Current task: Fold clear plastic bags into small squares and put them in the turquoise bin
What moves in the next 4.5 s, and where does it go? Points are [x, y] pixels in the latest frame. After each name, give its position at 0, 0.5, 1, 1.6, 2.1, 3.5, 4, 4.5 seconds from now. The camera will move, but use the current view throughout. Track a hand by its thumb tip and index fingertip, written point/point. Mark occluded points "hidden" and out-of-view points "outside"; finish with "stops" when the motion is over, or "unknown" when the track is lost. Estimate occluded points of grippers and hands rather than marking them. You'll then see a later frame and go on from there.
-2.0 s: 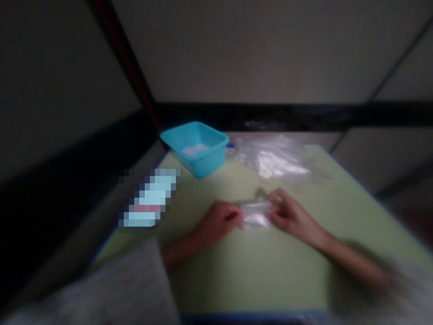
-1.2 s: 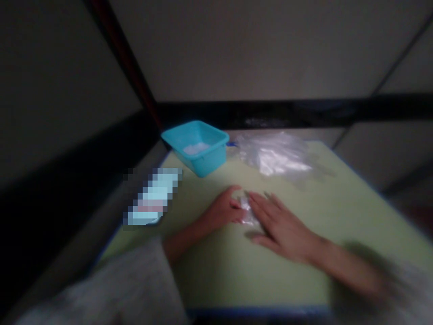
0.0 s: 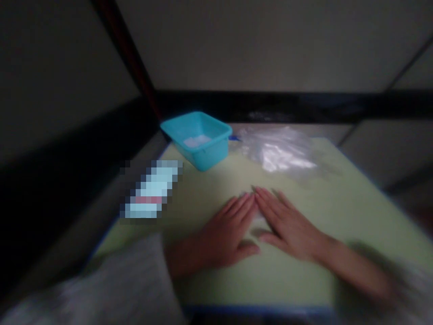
left hand: [260, 252]/[260, 208] [259, 249]/[257, 204] [256, 248]/[258, 203] [252, 241]/[254, 202] [250, 235]/[253, 199] [252, 210]/[252, 207] [249, 210]/[253, 194] [252, 211]/[257, 198]
right hand: [258, 241]/[254, 198] [258, 239]/[255, 197] [259, 236]/[255, 197] [271, 221]/[260, 216] [265, 217]/[261, 216] [268, 209]/[257, 200] [268, 209]/[258, 201] [269, 207]/[259, 197]

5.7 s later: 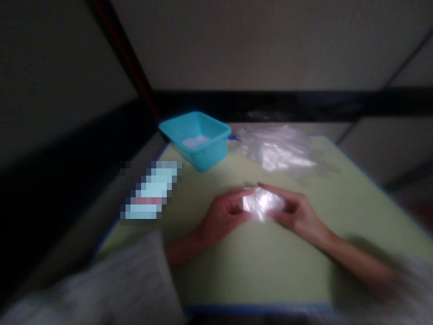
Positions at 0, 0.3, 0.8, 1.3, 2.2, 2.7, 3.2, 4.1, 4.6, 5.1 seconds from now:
small folded clear plastic bag: [261, 203] [262, 202] [261, 201] [261, 202] [233, 195] [244, 201] [244, 199] [290, 161] [281, 166] [261, 162]
turquoise plastic bin: [196, 140] [196, 140] [196, 140] [196, 140] [196, 140] [196, 140] [197, 139] [239, 157] [255, 176] [256, 167]
left hand: [254, 217]/[256, 191] [255, 216]/[255, 187] [254, 215]/[252, 181] [252, 214]/[251, 179] [215, 172]/[214, 165] [199, 159]/[199, 162] [194, 151]/[192, 161] [196, 172]/[193, 169] [208, 187]/[205, 187] [219, 192]/[212, 199]
right hand: [267, 214]/[259, 187] [267, 213]/[261, 181] [265, 213]/[259, 189] [265, 215]/[260, 191] [235, 207]/[231, 184] [247, 210]/[242, 188] [247, 210]/[242, 188] [297, 158]/[294, 141] [290, 159]/[285, 139] [274, 169]/[267, 156]

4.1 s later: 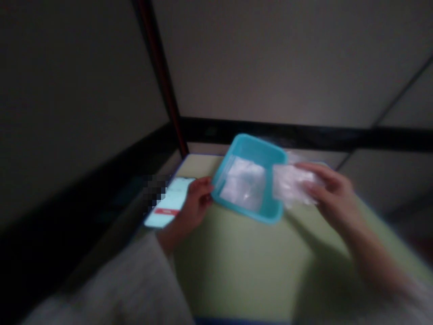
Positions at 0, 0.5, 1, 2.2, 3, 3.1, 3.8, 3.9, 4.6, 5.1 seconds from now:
small folded clear plastic bag: [294, 184] [286, 188] [269, 184] [261, 186] [260, 190] stops
turquoise plastic bin: [250, 178] [264, 195] [265, 188] [263, 192] [266, 193] stops
left hand: [213, 188]/[211, 185] [224, 201]/[220, 202] [233, 207]/[226, 213] [261, 244]/[255, 250] [265, 242]/[259, 248] [266, 242]/[259, 248] [264, 245]/[257, 250] [264, 245]/[256, 250] [263, 243]/[259, 245] [263, 243]/[257, 246]
right hand: [299, 182]/[297, 168] [293, 183]/[289, 166] [280, 190]/[274, 178] [265, 192]/[263, 170] [280, 189]/[269, 179] [278, 188]/[269, 181] [269, 188]/[265, 193] [267, 189]/[264, 193] [255, 189]/[248, 187] [254, 192]/[242, 189]

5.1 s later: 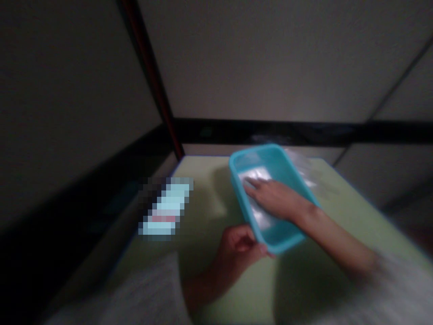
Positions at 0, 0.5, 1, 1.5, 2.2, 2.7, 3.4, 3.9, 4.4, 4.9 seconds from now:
left hand: [270, 248]/[264, 250] [270, 249]/[265, 251] [270, 247]/[266, 249] [270, 246]/[265, 249] [261, 238]/[261, 244] [260, 234]/[259, 239] [259, 236]/[259, 241] [259, 234]/[259, 240] [258, 234]/[258, 238] [258, 230]/[256, 237]
right hand: [256, 193]/[243, 190] [263, 192]/[252, 191] [264, 191]/[253, 184] [264, 191]/[256, 191] [264, 195]/[253, 187] [264, 194]/[256, 189] [266, 191]/[255, 186] [266, 199]/[267, 201] [264, 201]/[263, 202] [267, 203]/[263, 201]

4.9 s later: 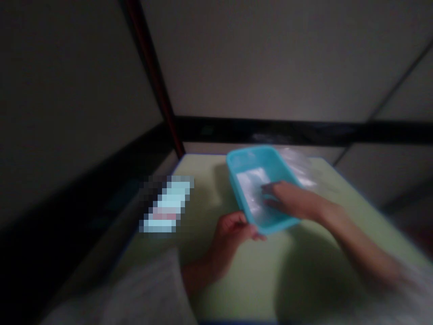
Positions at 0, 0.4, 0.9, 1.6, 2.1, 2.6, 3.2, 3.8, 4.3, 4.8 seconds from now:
small folded clear plastic bag: [256, 190] [257, 189] [245, 178] [216, 163] [211, 162] stops
turquoise plastic bin: [265, 189] [264, 188] [247, 174] [215, 161] [211, 162] stops
large unfolded clear plastic bag: hidden hidden hidden hidden hidden hidden hidden [279, 170] [270, 184] [257, 231]
left hand: [256, 227]/[254, 233] [256, 226]/[253, 233] [244, 208]/[240, 212] [215, 179]/[209, 183] [210, 173]/[206, 180] [227, 188]/[228, 199] [250, 213]/[248, 226] [251, 215]/[248, 227] [247, 205]/[243, 197] [248, 218]/[250, 203]
right hand: [266, 201]/[263, 199] [262, 199]/[261, 197] [277, 191]/[270, 188] [269, 217]/[271, 224] [278, 198]/[278, 183] [282, 196]/[283, 185] [289, 183]/[289, 177] [290, 176]/[293, 167] [264, 227]/[261, 223] [286, 311]/[259, 302]

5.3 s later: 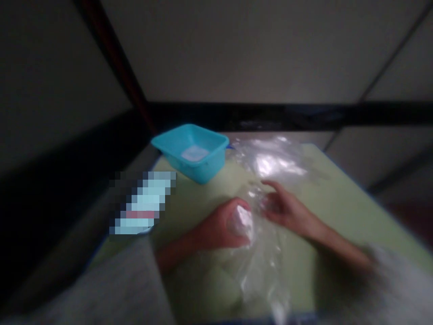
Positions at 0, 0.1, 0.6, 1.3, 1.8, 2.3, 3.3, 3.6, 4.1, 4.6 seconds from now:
left hand: [248, 240]/[249, 214] [246, 239]/[249, 214] [229, 197]/[224, 202] [218, 194]/[219, 184] [234, 210]/[240, 209] [248, 232]/[253, 211] [230, 224]/[227, 191] [228, 211]/[224, 186] [232, 216]/[234, 193] [226, 210]/[224, 188]
right hand: [265, 210]/[263, 183] [268, 207]/[265, 183] [279, 200]/[272, 181] [288, 187]/[279, 181] [246, 243]/[242, 210] [247, 224]/[238, 200] [265, 211]/[265, 184] [261, 207]/[261, 183] [241, 228]/[238, 196] [255, 218]/[256, 189]

